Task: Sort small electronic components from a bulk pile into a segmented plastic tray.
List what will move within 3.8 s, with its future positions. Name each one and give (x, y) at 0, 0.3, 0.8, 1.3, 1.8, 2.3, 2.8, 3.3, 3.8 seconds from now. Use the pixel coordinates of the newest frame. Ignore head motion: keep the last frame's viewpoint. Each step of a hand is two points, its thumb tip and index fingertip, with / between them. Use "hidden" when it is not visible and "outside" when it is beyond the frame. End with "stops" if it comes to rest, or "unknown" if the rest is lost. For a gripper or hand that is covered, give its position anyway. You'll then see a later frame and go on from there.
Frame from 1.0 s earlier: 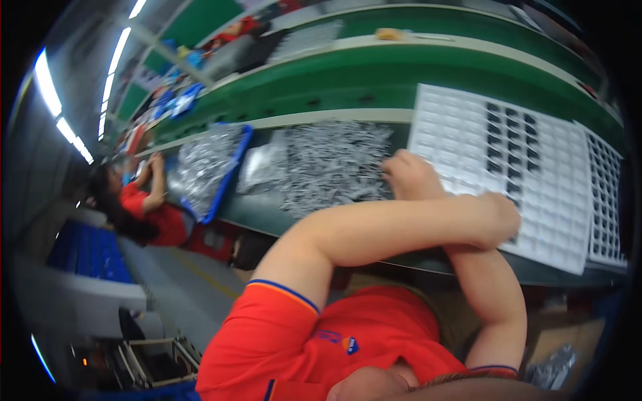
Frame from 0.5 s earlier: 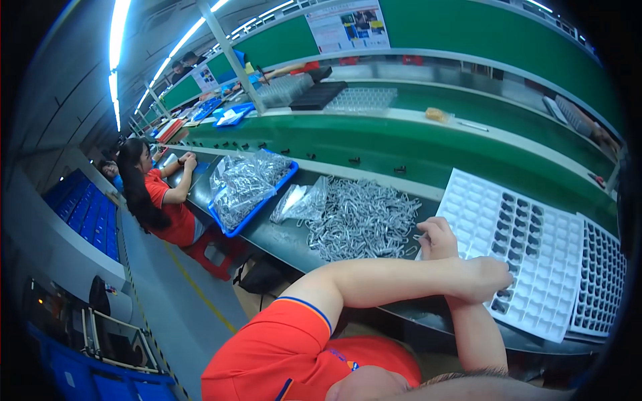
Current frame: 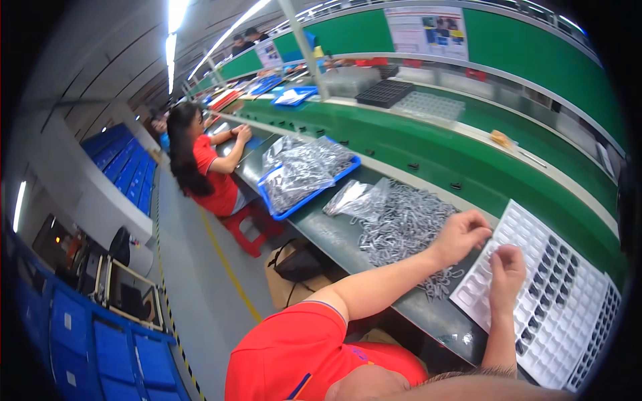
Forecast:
small black plastic component: hidden hidden (487, 246) (485, 251) (480, 196) (470, 194) (460, 192) stops
small black plastic component: (534, 290) (534, 290) (534, 290) (534, 290) (534, 290) (534, 290) (535, 264) (534, 231) (478, 239)
left hand: (486, 234)/(487, 233) (480, 247)/(484, 245) (479, 257)/(488, 245) (477, 253)/(484, 248) (473, 192)/(479, 186) (517, 246)/(523, 237) (532, 293)/(533, 292) (530, 233)/(531, 229) (477, 240)/(479, 237)
right hand: (493, 256)/(498, 251) (496, 255)/(502, 249) (485, 254)/(494, 246) (484, 253)/(492, 245) (452, 274)/(455, 272) (444, 264)/(447, 257) (446, 274)/(454, 261) (469, 256)/(470, 250) (488, 250)/(489, 247)

